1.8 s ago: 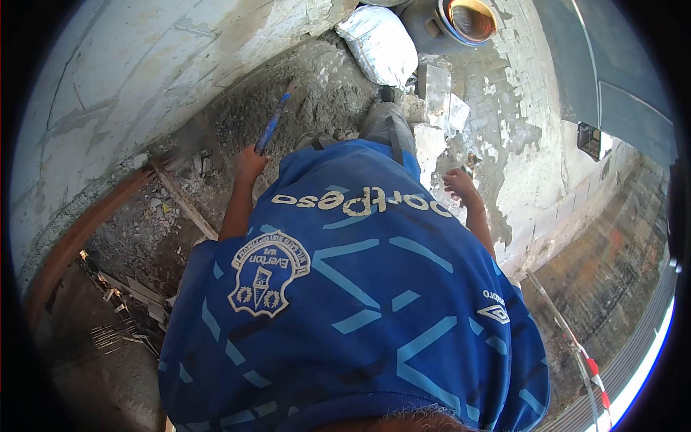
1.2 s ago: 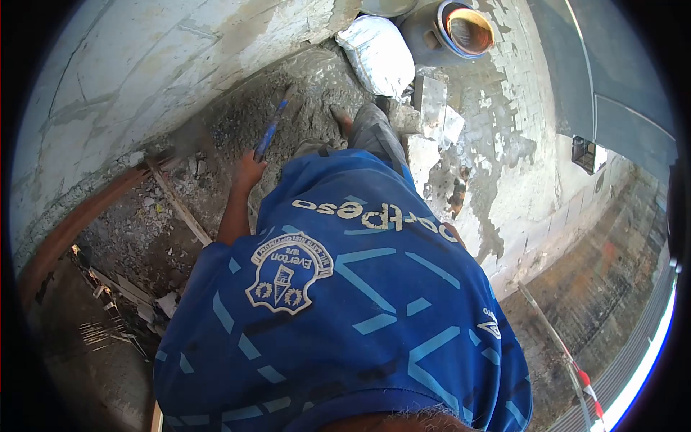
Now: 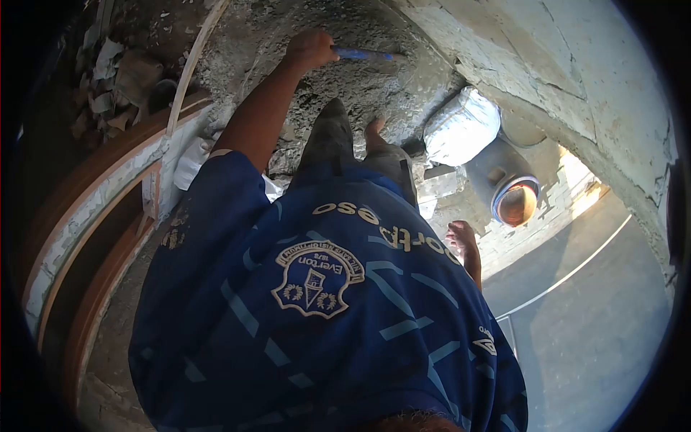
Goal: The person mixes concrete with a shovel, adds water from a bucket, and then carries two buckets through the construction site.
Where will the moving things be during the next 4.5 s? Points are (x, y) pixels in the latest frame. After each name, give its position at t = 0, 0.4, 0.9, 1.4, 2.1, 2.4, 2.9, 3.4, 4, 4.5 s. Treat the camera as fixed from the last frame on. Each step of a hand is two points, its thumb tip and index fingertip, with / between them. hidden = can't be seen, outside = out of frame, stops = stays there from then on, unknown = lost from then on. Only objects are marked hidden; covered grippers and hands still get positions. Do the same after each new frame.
shovel with blue handle: (373, 55) (326, 64) (322, 102) (295, 49) (293, 66) (270, 79) (251, 146) (274, 92) (290, 118) (333, 63)
left hand: (336, 55)/(329, 46) (287, 88)/(281, 84) (283, 166)/(279, 166) (288, 120)/(286, 122) (282, 144)/(280, 146) (261, 147)/(259, 151) (236, 228)/(234, 228) (256, 161)/(256, 161) (252, 195)/(250, 195) (297, 120)/(295, 120)
right hand: (449, 221)/(451, 220) (424, 150)/(428, 151) (339, 76)/(337, 79) (297, 19)/(300, 19) (283, 50)/(284, 51) (272, 57)/(273, 58) (235, 133)/(240, 131) (269, 75)/(271, 74) (280, 101)/(283, 102) (336, 45)/(339, 45)

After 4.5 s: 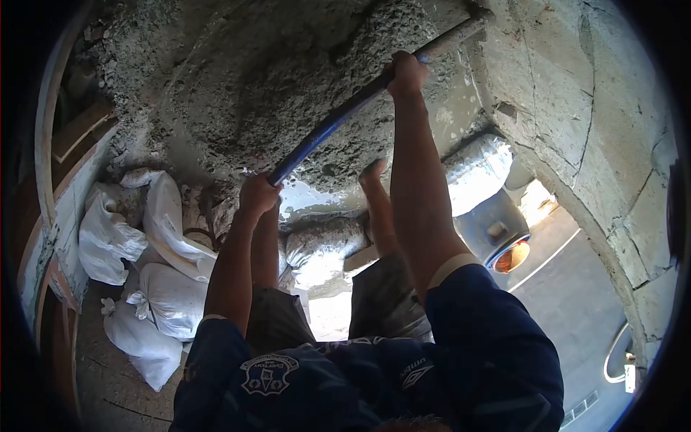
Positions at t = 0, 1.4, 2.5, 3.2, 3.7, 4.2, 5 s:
shovel with blue handle: (380, 84) (276, 145) (221, 159) (208, 150) (277, 190) (186, 162) (343, 132)
left hand: (282, 182)/(275, 179) (229, 293)/(222, 289) (225, 320)/(217, 316) (274, 289)/(269, 289) (217, 192)/(233, 194) (222, 191)/(236, 195) (233, 180)/(227, 175)
right hand: (396, 51)/(400, 53) (268, 117)/(272, 119) (223, 108)/(227, 110) (175, 127)/(178, 127) (247, 222)/(248, 210) (183, 175)/(186, 165) (318, 165)/(321, 148)

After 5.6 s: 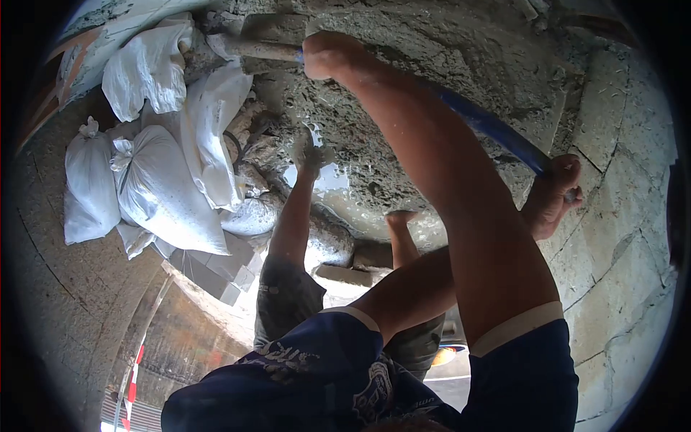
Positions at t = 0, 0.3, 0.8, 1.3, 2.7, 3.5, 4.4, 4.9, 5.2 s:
shovel with blue handle: (356, 63) (376, 59) (495, 160) (392, 143) (505, 210) (428, 151) (458, 186) (344, 229) (435, 177)
left hand: (311, 134)/(309, 128) (320, 131)/(314, 126) (426, 263)/(418, 252) (413, 281)/(415, 257) (361, 212)/(357, 185) (376, 247)/(365, 243) (337, 282)/(328, 262) (208, 317)/(193, 310) (299, 263)/(287, 254)
right hand: (319, 63)/(316, 59) (394, 73)/(394, 69) (493, 164)/(496, 158) (408, 165)/(404, 146) (492, 216)/(497, 212) (435, 118)/(442, 125) (481, 150)/(481, 152) (350, 209)/(354, 211) (463, 138)/(465, 140)

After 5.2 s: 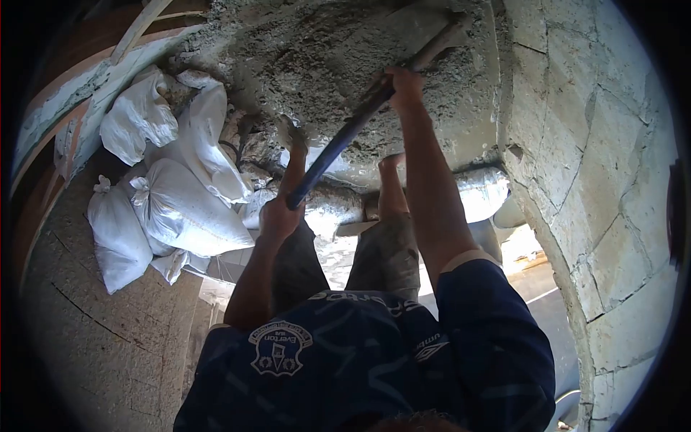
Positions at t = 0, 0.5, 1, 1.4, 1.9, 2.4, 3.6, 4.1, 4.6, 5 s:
shovel with blue handle: (376, 100) (332, 129) (436, 113) (372, 127) (318, 145) (403, 91) (459, 144) (421, 128) (430, 144) (473, 133)
left hand: (302, 201)/(292, 199) (260, 257)/(250, 255) (339, 137)/(332, 127) (252, 209)/(245, 197) (234, 250)/(224, 246) (325, 180)/(314, 155) (411, 121)/(409, 112) (285, 138)/(281, 124) (301, 138)/(300, 133) (437, 111)/(434, 104)
right hand: (389, 66)/(391, 67) (328, 113)/(331, 116) (459, 100)/(459, 101) (392, 99)/(392, 102) (321, 117)/(324, 119) (421, 58)/(424, 60) (472, 143)/(473, 143) (423, 112)/(423, 113) (451, 132)/(452, 135) (483, 128)/(484, 130)

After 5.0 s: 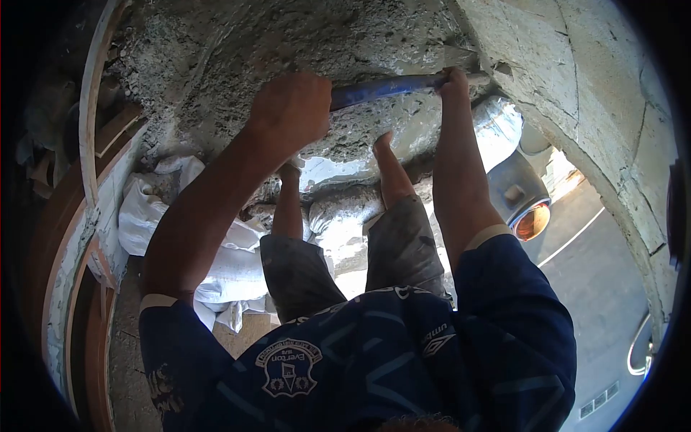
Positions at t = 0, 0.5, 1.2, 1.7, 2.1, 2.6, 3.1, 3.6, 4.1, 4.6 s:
shovel with blue handle: (416, 83) (284, 139) (288, 114) (278, 149) (271, 124) (297, 39) (339, 17) (342, 22) (316, 18) (298, 21)
left hand: (316, 105)/(312, 98) (217, 284)/(206, 279) (240, 249)/(234, 249) (251, 281)/(244, 278) (249, 300)/(237, 296) (405, 185)/(356, 120) (459, 135)/(431, 127) (485, 171)/(461, 130) (361, 133)/(323, 122) (354, 115)/(302, 109)
right hand: (443, 65)/(444, 66) (275, 108)/(280, 109) (244, 104)/(251, 98) (235, 138)/(242, 132) (250, 155)/(268, 143) (543, 226)/(543, 224) (534, 267)/(531, 264) (512, 292)/(508, 293) (556, 260)/(551, 264) (604, 320)/(598, 310)

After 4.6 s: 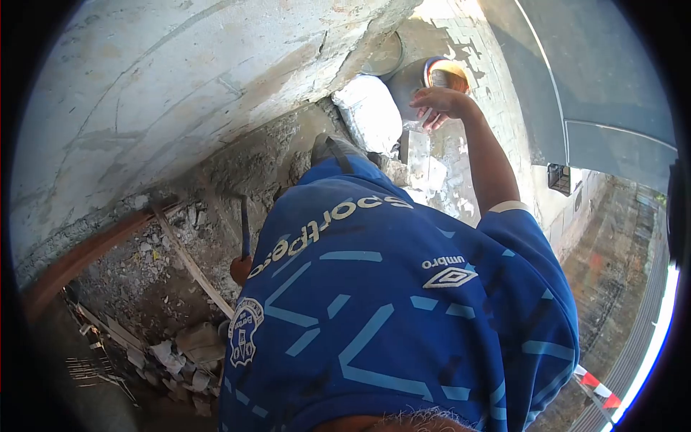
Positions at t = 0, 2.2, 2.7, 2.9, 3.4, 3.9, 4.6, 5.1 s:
orange plastic bucket: (448, 79) hidden hidden hidden (464, 99) (452, 110) (366, 128) (324, 140)

